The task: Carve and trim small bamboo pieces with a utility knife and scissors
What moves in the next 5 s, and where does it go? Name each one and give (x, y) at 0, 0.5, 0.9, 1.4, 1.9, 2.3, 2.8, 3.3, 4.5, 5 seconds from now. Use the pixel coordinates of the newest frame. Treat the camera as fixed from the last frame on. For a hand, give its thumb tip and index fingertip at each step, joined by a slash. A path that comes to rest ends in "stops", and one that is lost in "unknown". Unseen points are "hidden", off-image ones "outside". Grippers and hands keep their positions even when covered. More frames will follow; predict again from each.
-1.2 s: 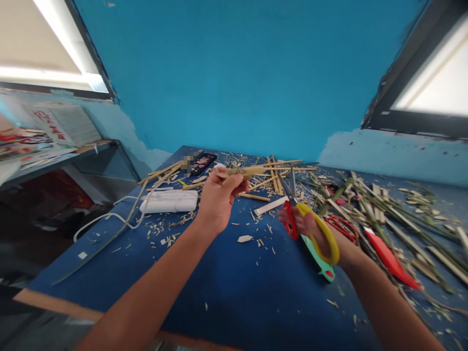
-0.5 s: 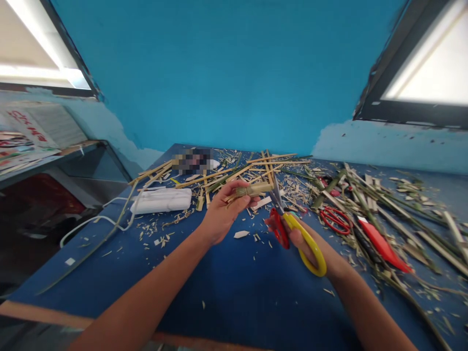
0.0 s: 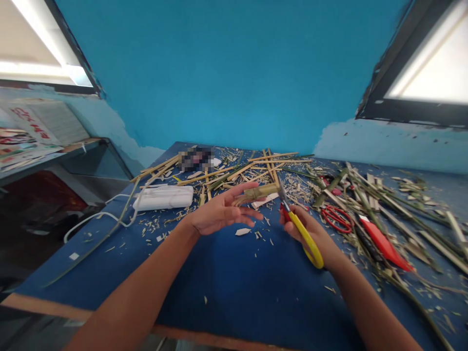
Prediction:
scissors with red and yellow handles: (292, 217) (290, 216) (290, 217) (291, 218) (289, 219) (289, 222) (285, 226) (285, 225) (286, 225) (290, 221)
small flat bamboo piece: (258, 192) (258, 193) (261, 195) (263, 198) (261, 199) (262, 200) (257, 199) (257, 201) (255, 188) (267, 210)
left hand: (248, 211)/(260, 185) (253, 201)/(253, 190) (259, 205)/(259, 189) (257, 207)/(261, 194) (255, 207)/(261, 194) (256, 208)/(263, 195) (252, 205)/(257, 194) (251, 208)/(258, 197) (248, 197)/(249, 185) (262, 220)/(257, 214)
right hand: (282, 223)/(282, 218) (281, 222)/(279, 210) (284, 225)/(276, 218) (285, 226)/(275, 217) (284, 227)/(276, 220) (276, 227)/(277, 227) (271, 227)/(279, 229) (271, 227)/(275, 225) (270, 230)/(275, 227) (274, 222)/(279, 222)

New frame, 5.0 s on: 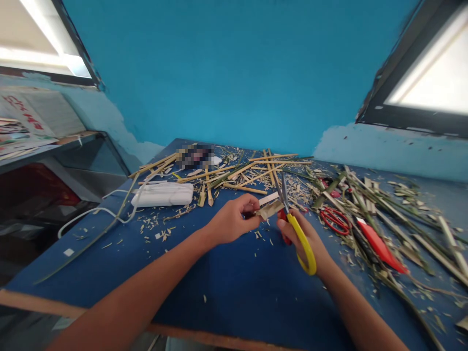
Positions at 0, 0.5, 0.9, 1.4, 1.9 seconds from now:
small flat bamboo piece: (269, 210) (273, 216) (274, 225) (267, 207) (264, 197)
left hand: (264, 220)/(259, 214) (271, 230)/(275, 229) (278, 243)/(270, 228) (260, 215)/(260, 211) (263, 208)/(260, 204)
right hand: (276, 222)/(281, 222) (277, 223)/(280, 219) (279, 220)/(284, 219) (282, 218)/(284, 218) (285, 216)/(284, 225)

